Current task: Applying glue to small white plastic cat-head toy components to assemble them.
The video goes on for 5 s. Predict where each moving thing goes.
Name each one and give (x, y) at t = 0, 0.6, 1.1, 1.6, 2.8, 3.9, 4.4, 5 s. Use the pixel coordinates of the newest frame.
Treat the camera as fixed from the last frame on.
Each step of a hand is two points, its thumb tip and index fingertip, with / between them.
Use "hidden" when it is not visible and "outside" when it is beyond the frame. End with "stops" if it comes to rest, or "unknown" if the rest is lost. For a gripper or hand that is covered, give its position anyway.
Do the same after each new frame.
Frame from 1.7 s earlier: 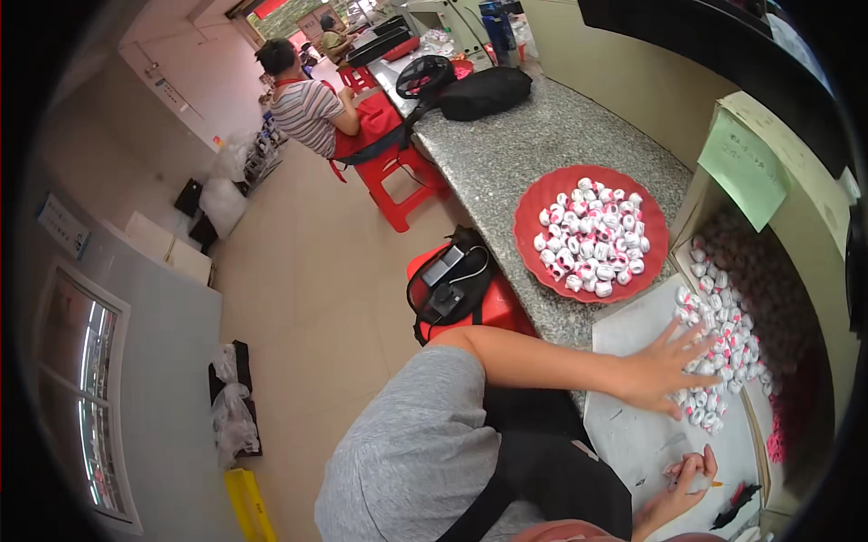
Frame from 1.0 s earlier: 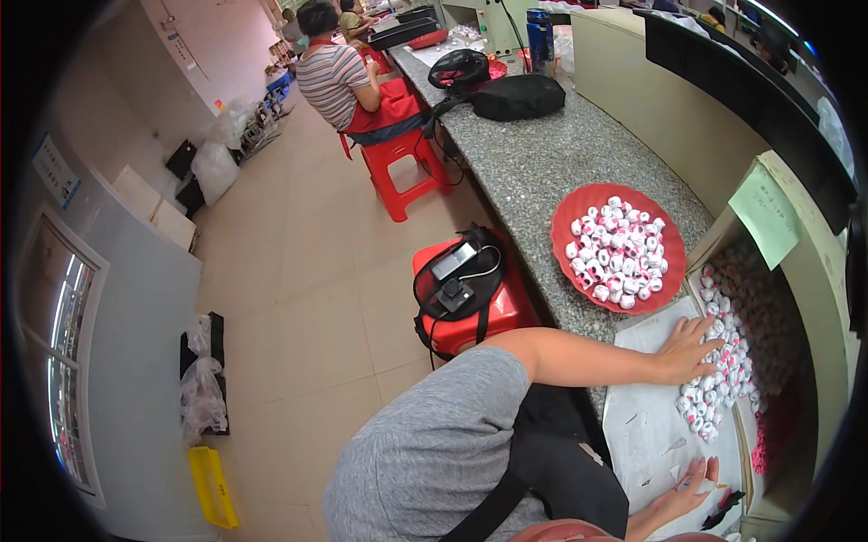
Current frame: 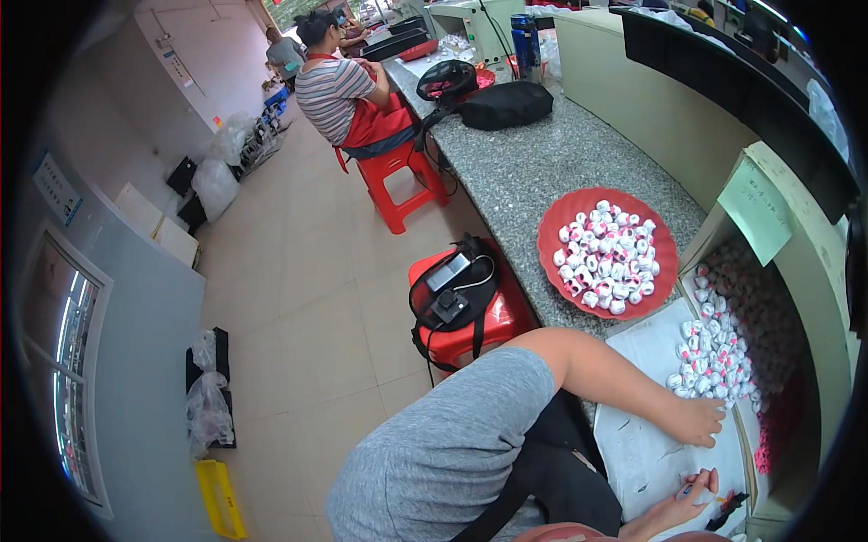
translucent glue bottle with orange nozzle: (703, 496) (701, 494) (698, 480) (708, 503) (729, 468) (723, 480) (702, 500) (695, 493)
left hand: (697, 447)/(701, 441) (695, 450)/(697, 451) (693, 416)/(704, 416) (685, 420)/(697, 418) (693, 425)/(706, 414) (690, 431)/(701, 410) (674, 430)/(687, 410) (680, 435)/(693, 414)
right hand: (709, 475)/(714, 470) (692, 487)/(716, 481) (693, 483)/(717, 468) (709, 503)/(716, 503) (726, 481)/(730, 471) (721, 486)/(730, 469) (701, 511)/(716, 500) (684, 488)/(703, 498)

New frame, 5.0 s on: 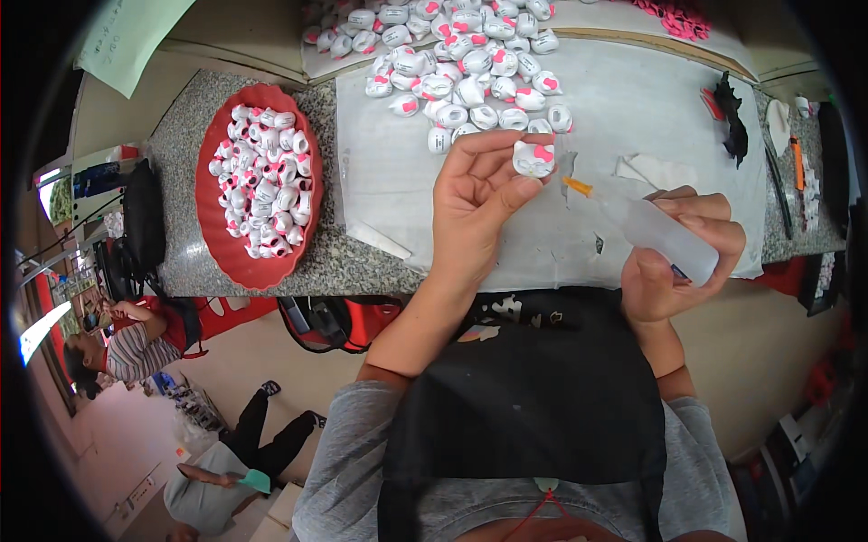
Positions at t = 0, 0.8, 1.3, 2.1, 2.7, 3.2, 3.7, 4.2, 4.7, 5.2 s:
translucent glue bottle with orange nozzle: (665, 238) (635, 256) (647, 265) (635, 258) (631, 255) (689, 216) (686, 38) (710, 57) (701, 109) (588, 173)
white cat head with pink bow: (534, 159) (526, 166) (530, 168) (527, 166) (539, 174) (516, 165) (525, 168) (528, 166) (515, 168) (525, 164)
tiny pink toy sunglasses: hidden hidden hidden hidden hidden hidden hidden (658, 34) (643, 92) (619, 138)
left hand: (536, 182)/(514, 134) (533, 192)/(509, 144) (533, 194)/(512, 144) (530, 189)/(506, 143) (543, 198)/(526, 157) (525, 188)/(504, 147) (529, 193)/(507, 151) (534, 185)/(516, 144) (518, 193)/(497, 149) (521, 187)/(506, 139)
right hand: (632, 261)/(688, 222) (585, 286)/(663, 243) (612, 294)/(674, 250) (600, 281)/(666, 243) (594, 279)/(660, 239) (664, 221)/(709, 199) (680, 41)/(689, 25) (673, 51)/(672, 44) (657, 107)/(654, 104) (559, 172)/(571, 139)

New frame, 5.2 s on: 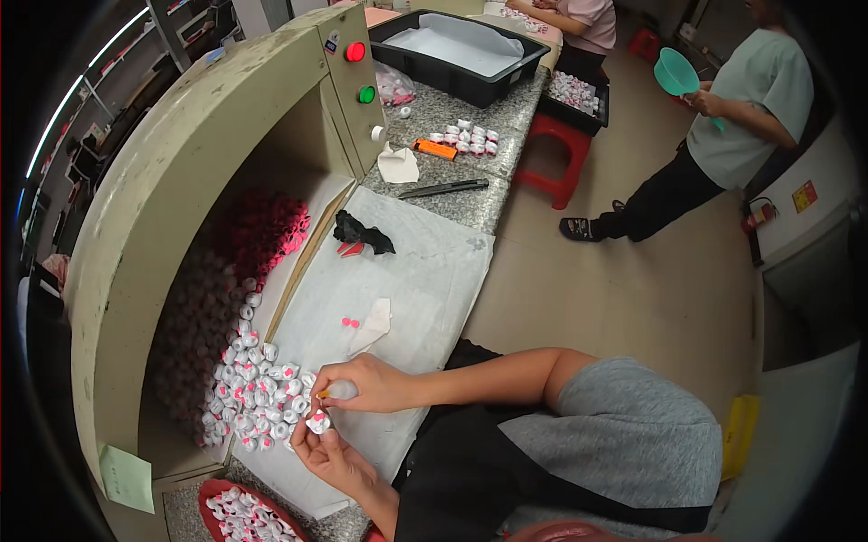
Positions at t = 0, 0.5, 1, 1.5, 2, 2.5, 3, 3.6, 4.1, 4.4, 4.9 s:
translucent glue bottle with orange nozzle: (340, 390) (365, 366) (363, 375) (364, 380) (362, 393) (365, 391) stops
white cat head with pink bow: (319, 421) (317, 430) (335, 415) (335, 416) (350, 419) (349, 417) (347, 417) (347, 417) (343, 420) (352, 415) (278, 492)
tiny pink toy sunglasses: (325, 363) (345, 400) (348, 416) (345, 420) (356, 424) (355, 422) (352, 422) (353, 422) (349, 426) (359, 419) (287, 496)
left hand: (327, 433)/(302, 421) (327, 434)/(300, 422) (349, 424)/(322, 412) (349, 426)/(324, 414) (355, 433)/(338, 419) (356, 430)/(339, 414) (354, 432)/(335, 418) (354, 433)/(337, 418) (351, 434)/(330, 420) (360, 427)/(345, 413) (292, 492)/(275, 493)
right hand: (330, 408)/(316, 390) (352, 395)/(354, 388) (357, 408)/(355, 398) (354, 407)/(347, 392) (359, 425)/(339, 409) (359, 421)/(341, 406) (360, 420)/(341, 407) (360, 421)/(340, 409) (357, 422)/(336, 410) (365, 419)/(344, 408) (359, 418)/(330, 391)

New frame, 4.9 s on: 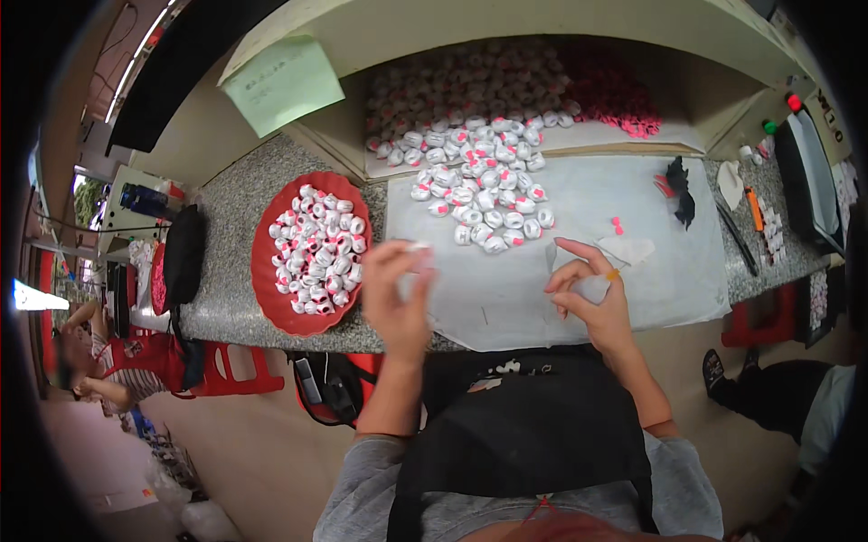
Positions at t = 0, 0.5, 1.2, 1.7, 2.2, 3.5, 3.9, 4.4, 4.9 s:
translucent glue bottle with orange nozzle: (595, 287) (663, 270) (656, 264) (624, 302) (609, 312) (607, 314) (600, 315) (646, 285) (626, 223)
white cat head with pink bow: (545, 217) (541, 229) (535, 247) (535, 260) (539, 261) (540, 263) (542, 265) (527, 261) (531, 261)
left hand: (429, 271)/(418, 256) (548, 233)/(557, 216) (535, 265)/(539, 237) (533, 277)/(525, 243) (536, 278)/(529, 243) (541, 283)/(536, 247) (542, 283)/(540, 252) (529, 279)/(521, 245) (532, 278)/(523, 246)
right hand: (561, 294)/(564, 250) (655, 281)/(659, 252) (653, 274)/(662, 246) (600, 321)/(641, 289) (578, 330)/(623, 300) (582, 329)/(623, 302) (574, 329)/(614, 303) (628, 294)/(656, 277) (619, 227)/(628, 218)

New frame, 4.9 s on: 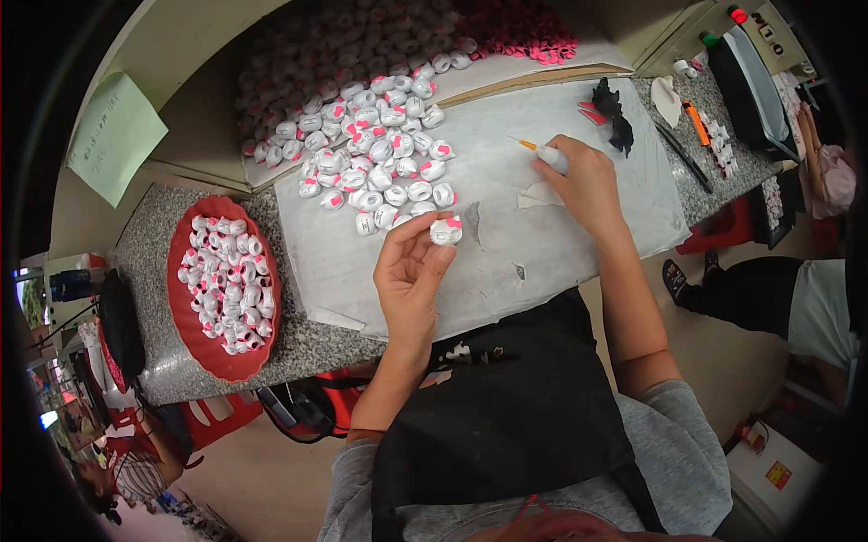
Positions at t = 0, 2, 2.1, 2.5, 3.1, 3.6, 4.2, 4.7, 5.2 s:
translucent glue bottle with orange nozzle: (552, 159) (530, 240) (530, 241) (536, 239) (531, 240) (531, 245) (512, 249) (557, 222) (601, 203)
white cat head with pink bow: (446, 230) (479, 250) (480, 250) (482, 243) (478, 243) (477, 252) (345, 283) hidden hidden
white cat head with pink bow: (443, 195) (443, 195) (443, 195) (443, 195) (443, 195) (443, 195) (443, 195) (452, 209) (462, 226)
tiny pink toy sunglasses: hidden (491, 258) (492, 258) (494, 251) (493, 250) (491, 257) (357, 286) hidden hidden
left hand: (452, 250)/(433, 216) (472, 265)/(471, 236) (472, 263)/(472, 235) (473, 261)/(472, 227) (468, 258)/(469, 228) (468, 268)/(466, 237) (345, 291)/(327, 269) (446, 209)/(451, 182) (483, 242)/(471, 205)
right hand: (544, 164)/(553, 152) (485, 263)/(481, 233) (486, 262)/(481, 232) (489, 254)/(480, 223) (486, 254)/(479, 226) (487, 265)/(482, 233) (476, 267)/(462, 218) (552, 237)/(542, 198) (599, 220)/(603, 184)

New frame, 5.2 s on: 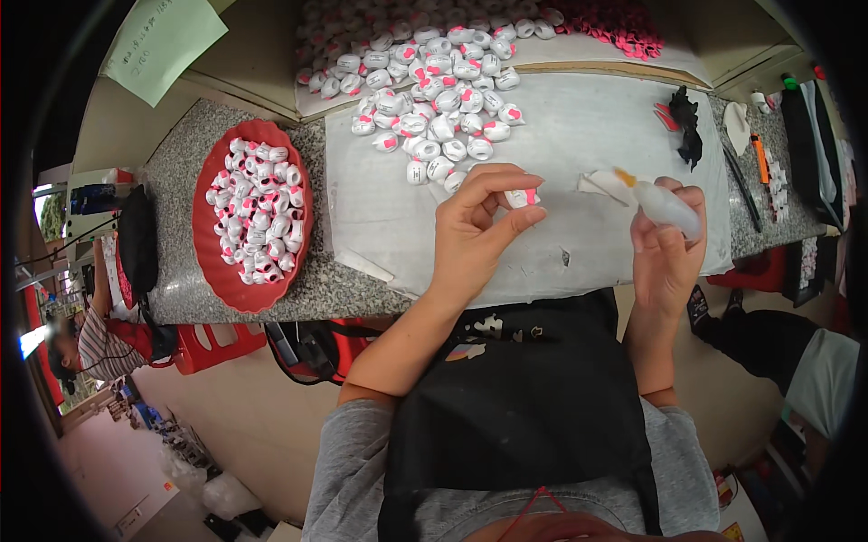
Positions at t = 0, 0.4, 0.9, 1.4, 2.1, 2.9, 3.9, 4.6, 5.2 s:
translucent glue bottle with orange nozzle: (665, 209) (636, 259) (611, 274) (615, 276) (603, 276) (644, 86) (626, 193) (614, 227) (599, 236)
white cat head with pink bow: (521, 196) (511, 191) (516, 196) (516, 199) (521, 203) (502, 193) (515, 191) (540, 210) (540, 220)
tiny pink toy sunglasses: hidden hidden hidden hidden hidden hidden (577, 198) (548, 230) (543, 233)
left hand: (539, 218)/(535, 177) (513, 212)/(501, 166) (517, 219)/(505, 172) (518, 222)/(506, 172) (527, 227)/(520, 183) (511, 217)/(495, 174) (521, 213)/(507, 173) (533, 228)/(534, 196) (533, 241)/(535, 206)
right hand: (660, 226)/(670, 190) (605, 273)/(662, 243) (570, 294)/(628, 263) (573, 289)/(634, 263) (567, 289)/(622, 268) (626, 96)/(631, 71) (586, 195)/(579, 173) (567, 236)/(572, 228) (553, 242)/(567, 203)

